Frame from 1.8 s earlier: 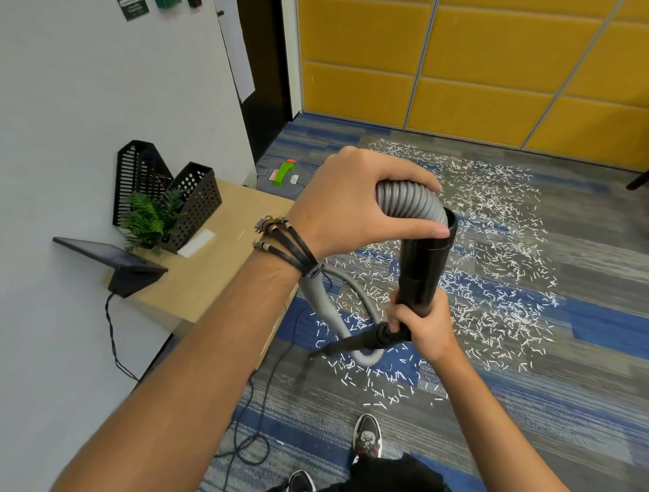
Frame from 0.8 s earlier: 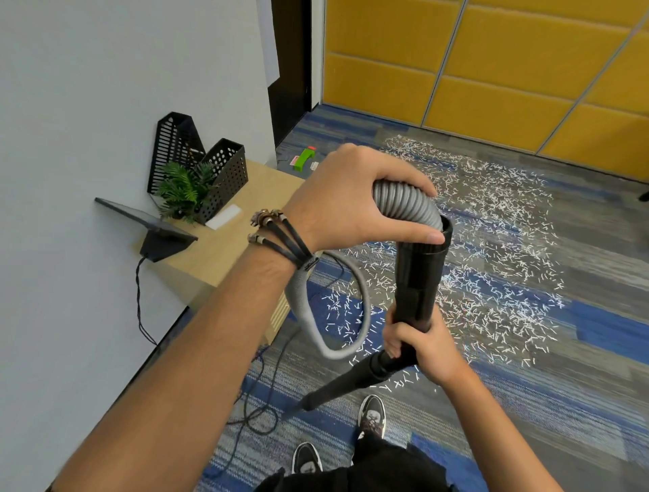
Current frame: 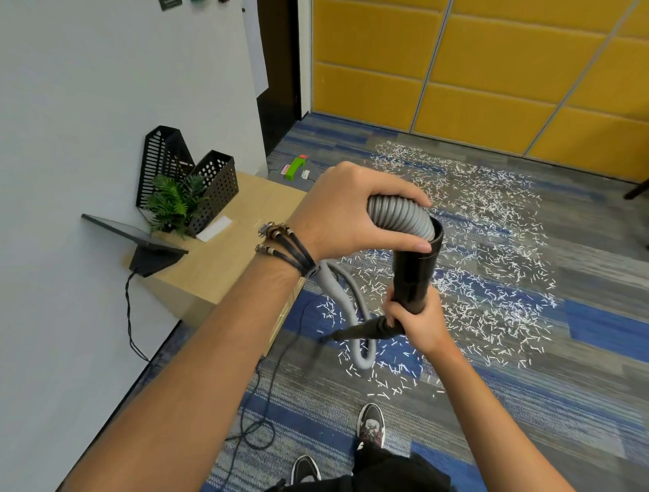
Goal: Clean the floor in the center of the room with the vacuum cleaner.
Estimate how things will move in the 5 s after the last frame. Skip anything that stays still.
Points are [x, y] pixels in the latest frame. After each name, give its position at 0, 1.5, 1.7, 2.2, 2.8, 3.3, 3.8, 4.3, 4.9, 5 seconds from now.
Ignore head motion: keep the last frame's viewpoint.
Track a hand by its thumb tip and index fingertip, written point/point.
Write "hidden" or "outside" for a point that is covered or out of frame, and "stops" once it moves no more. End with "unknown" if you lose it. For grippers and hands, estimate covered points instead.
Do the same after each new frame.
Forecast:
black vacuum wand with gray hose: [412, 280] [437, 314] [439, 325] [452, 325] [463, 331] [463, 300] [482, 314] [472, 298] [455, 308] [453, 316]
left hand: [427, 240]/[423, 203] [431, 265]/[427, 219] [426, 279]/[425, 234] [437, 280]/[436, 230] [444, 290]/[445, 241] [450, 260]/[447, 213] [465, 273]/[461, 232] [462, 258]/[460, 214] [450, 275]/[435, 226] [445, 283]/[429, 234]
right hand: [383, 305]/[390, 308] [414, 344]/[421, 350] [416, 353]/[424, 359] [429, 357]/[439, 363] [442, 367]/[454, 369] [442, 331]/[451, 333] [465, 354]/[475, 358] [449, 329]/[457, 333] [437, 341]/[449, 342] [437, 344]/[450, 345]

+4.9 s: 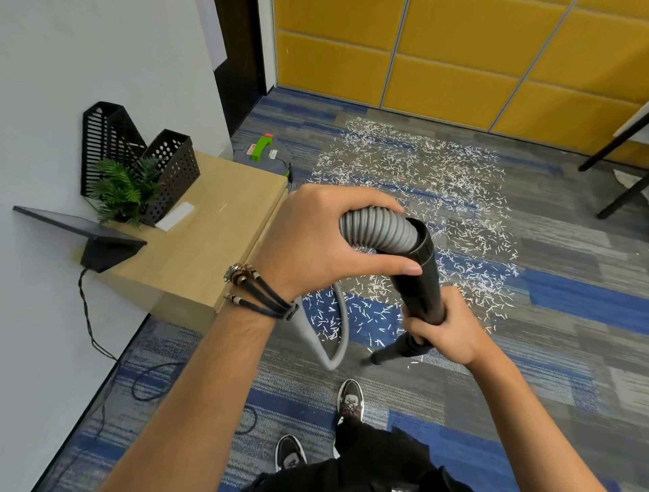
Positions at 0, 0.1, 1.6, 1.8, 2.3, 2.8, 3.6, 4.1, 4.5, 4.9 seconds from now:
black vacuum wand with gray hose: [421, 292] [419, 300] [405, 430] [429, 448] [471, 480] outside outside outside outside outside
left hand: [413, 260]/[398, 208] [409, 269]/[392, 217] [405, 476]/[384, 399] outside/[441, 400] outside/[485, 433] outside/[422, 481] outside/[470, 485] outside/[474, 473] outside/[478, 487] outside/[402, 472]
right hand: [405, 324]/[417, 324] [405, 327]/[418, 327] [395, 439]/[400, 435] [395, 444]/[411, 446] [429, 465]/[448, 475] outside outside outside outside [376, 488]/[385, 481]

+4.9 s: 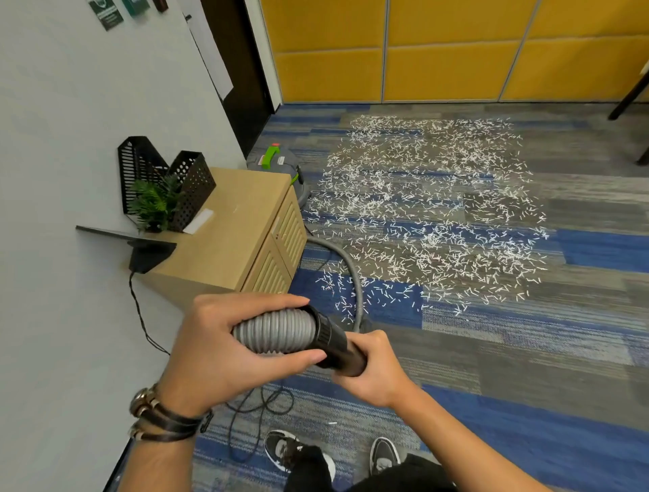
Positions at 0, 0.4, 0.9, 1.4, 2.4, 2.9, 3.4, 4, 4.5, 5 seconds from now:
black vacuum wand with gray hose: [338, 349] [303, 324] [279, 279] [284, 295] [292, 291] [244, 260] [231, 243] [252, 207] [264, 187] [270, 188]
left hand: [316, 355]/[305, 297] [266, 318]/[254, 263] [255, 275]/[251, 237] [256, 278]/[257, 237] [262, 275]/[258, 231] [216, 253]/[221, 217] [197, 232]/[204, 201] [225, 187]/[228, 161] [243, 160]/[243, 139] [244, 163]/[248, 139]
right hand: [337, 368]/[346, 363] [308, 349]/[316, 347] [284, 297]/[285, 294] [286, 320]/[296, 315] [294, 315]/[301, 312] [244, 275]/[252, 276] [244, 266]/[240, 257] [258, 233]/[264, 228] [270, 215]/[274, 209] [275, 218]/[279, 212]

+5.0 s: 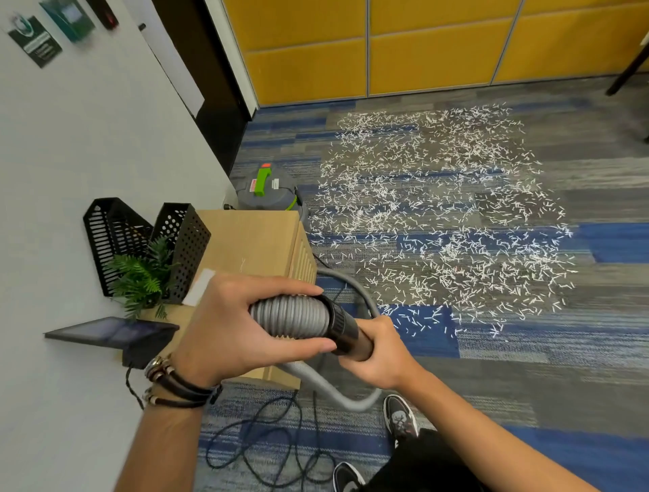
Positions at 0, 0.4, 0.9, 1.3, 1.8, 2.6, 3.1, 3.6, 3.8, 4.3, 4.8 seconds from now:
black vacuum wand with gray hose: [348, 335] [344, 316] [353, 341] [344, 364] [323, 342] [326, 398] outside [356, 475] outside outside outside
left hand: [328, 343]/[320, 286] [327, 322]/[315, 275] [337, 353]/[326, 295] [316, 365]/[308, 305] [297, 324]/[285, 268] [288, 416]/[275, 342] outside/[281, 455] outside/[327, 462] outside outside outside
right hand: [341, 346]/[351, 345] [337, 329]/[345, 324] [344, 355]/[356, 355] [339, 378]/[350, 387] [327, 374]/[335, 381] [324, 404]/[341, 409] [320, 474]/[337, 484] [347, 455]/[357, 459] outside outside [424, 467]/[444, 478]

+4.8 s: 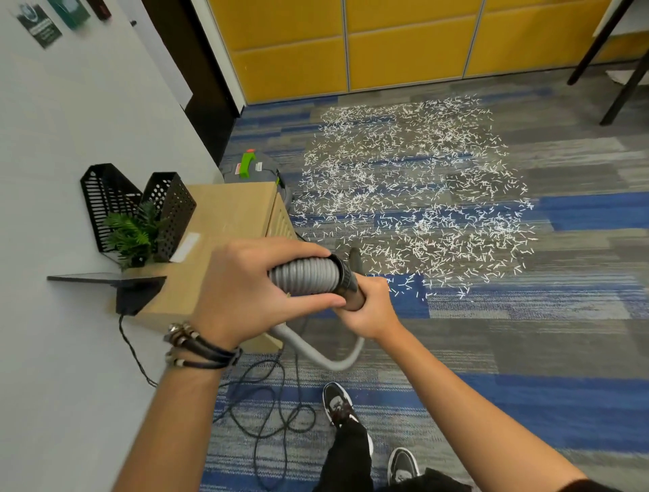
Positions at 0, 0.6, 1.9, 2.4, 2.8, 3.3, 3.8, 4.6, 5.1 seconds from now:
black vacuum wand with gray hose: [349, 288] [314, 241] [378, 282] [405, 274] [409, 287] [411, 277] [435, 281] [463, 295] [465, 293]
left hand: [341, 298]/[325, 252] [297, 221]/[292, 193] [375, 262]/[354, 232] [415, 259]/[389, 217] [421, 276]/[397, 233] [428, 274]/[405, 232] [447, 270]/[417, 229] [482, 294]/[457, 244] [465, 283]/[441, 239]
right hand: [333, 295]/[344, 296] [309, 262]/[311, 254] [364, 305]/[372, 304] [383, 294]/[399, 292] [388, 308]/[404, 306] [392, 300]/[400, 296] [416, 305]/[429, 304] [438, 315]/[452, 315] [453, 316]/[459, 315]

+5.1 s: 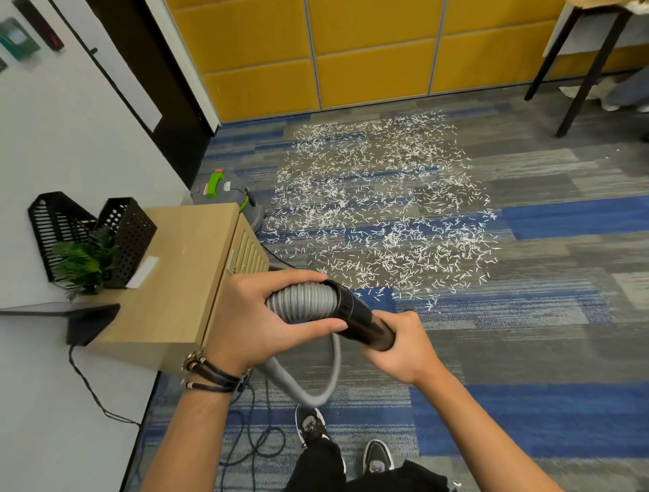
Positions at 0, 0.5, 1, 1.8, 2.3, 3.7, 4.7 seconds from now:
black vacuum wand with gray hose: [363, 323] [298, 289] [255, 274] [313, 301] [397, 302] [513, 291] [434, 286]
left hand: [339, 319]/[324, 275] [276, 268]/[257, 243] [219, 255]/[209, 228] [290, 298]/[273, 264] [394, 298]/[364, 262] [523, 280]/[490, 243] [425, 269]/[396, 239]
right hand: [365, 342]/[372, 341] [304, 313]/[310, 309] [273, 300]/[276, 295] [320, 322]/[324, 319] [390, 327]/[399, 320] [498, 320]/[508, 315] [434, 318]/[440, 311]

